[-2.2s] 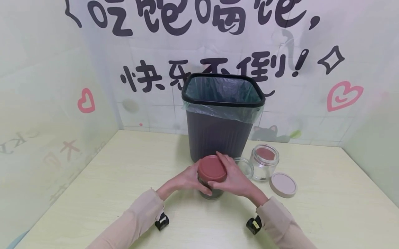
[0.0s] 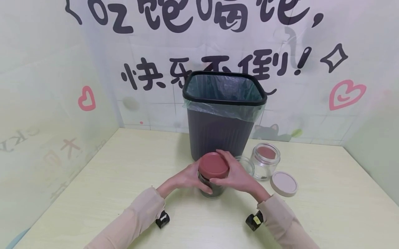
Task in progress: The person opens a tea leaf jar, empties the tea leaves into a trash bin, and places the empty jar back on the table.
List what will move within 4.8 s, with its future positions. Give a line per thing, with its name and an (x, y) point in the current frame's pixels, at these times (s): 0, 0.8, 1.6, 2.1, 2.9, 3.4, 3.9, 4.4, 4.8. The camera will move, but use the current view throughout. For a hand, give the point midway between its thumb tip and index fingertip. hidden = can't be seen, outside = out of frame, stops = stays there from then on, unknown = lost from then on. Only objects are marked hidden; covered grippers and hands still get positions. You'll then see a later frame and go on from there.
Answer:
clear glass tea jar: (211, 182) (213, 178) (213, 178) (213, 177) (190, 170) (162, 133) (155, 89) (176, 65) (188, 60)
round red jar lid: (214, 165) (266, 178) (262, 194) stops
left hand: (209, 173) (206, 177) (207, 177) (207, 178) (186, 168) (158, 132) (148, 92) (167, 68) (180, 61)
right hand: (207, 164) (255, 177) (256, 196) unknown

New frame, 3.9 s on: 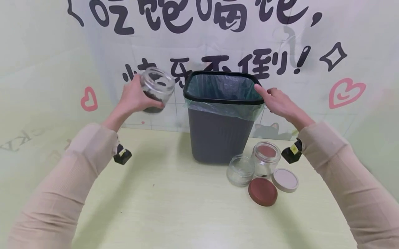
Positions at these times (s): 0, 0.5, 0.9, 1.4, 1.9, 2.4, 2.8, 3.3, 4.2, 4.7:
clear glass tea jar: (156, 89) (176, 65) (189, 60) (194, 61) (199, 60) (200, 54) (204, 52) (208, 56) (212, 64) (212, 71)
left hand: (149, 92) (168, 69) (180, 61) (185, 57) (192, 58) (196, 53) (204, 47) (208, 53) (208, 66) (211, 71)
right hand: (254, 92) (249, 89) (243, 90) (248, 94) stops

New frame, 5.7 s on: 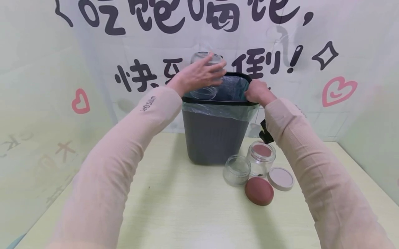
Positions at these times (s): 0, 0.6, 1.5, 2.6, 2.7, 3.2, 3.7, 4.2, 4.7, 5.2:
clear glass tea jar: (206, 75) (208, 72) (210, 72) (196, 59) (193, 57) (169, 62) (149, 84) (158, 125) (176, 149) (191, 164)
left hand: (206, 76) (202, 72) (205, 72) (189, 60) (185, 59) (166, 65) (148, 83) (153, 125) (172, 150) (186, 163)

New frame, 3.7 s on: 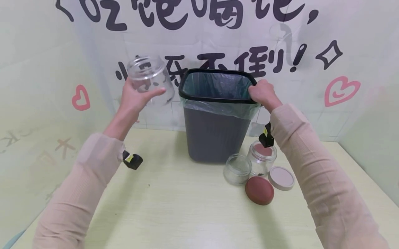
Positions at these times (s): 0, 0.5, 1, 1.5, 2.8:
clear glass tea jar: (151, 81) (159, 122) (177, 147) (191, 162) (212, 168)
left hand: (149, 80) (154, 122) (172, 148) (186, 161) (203, 169)

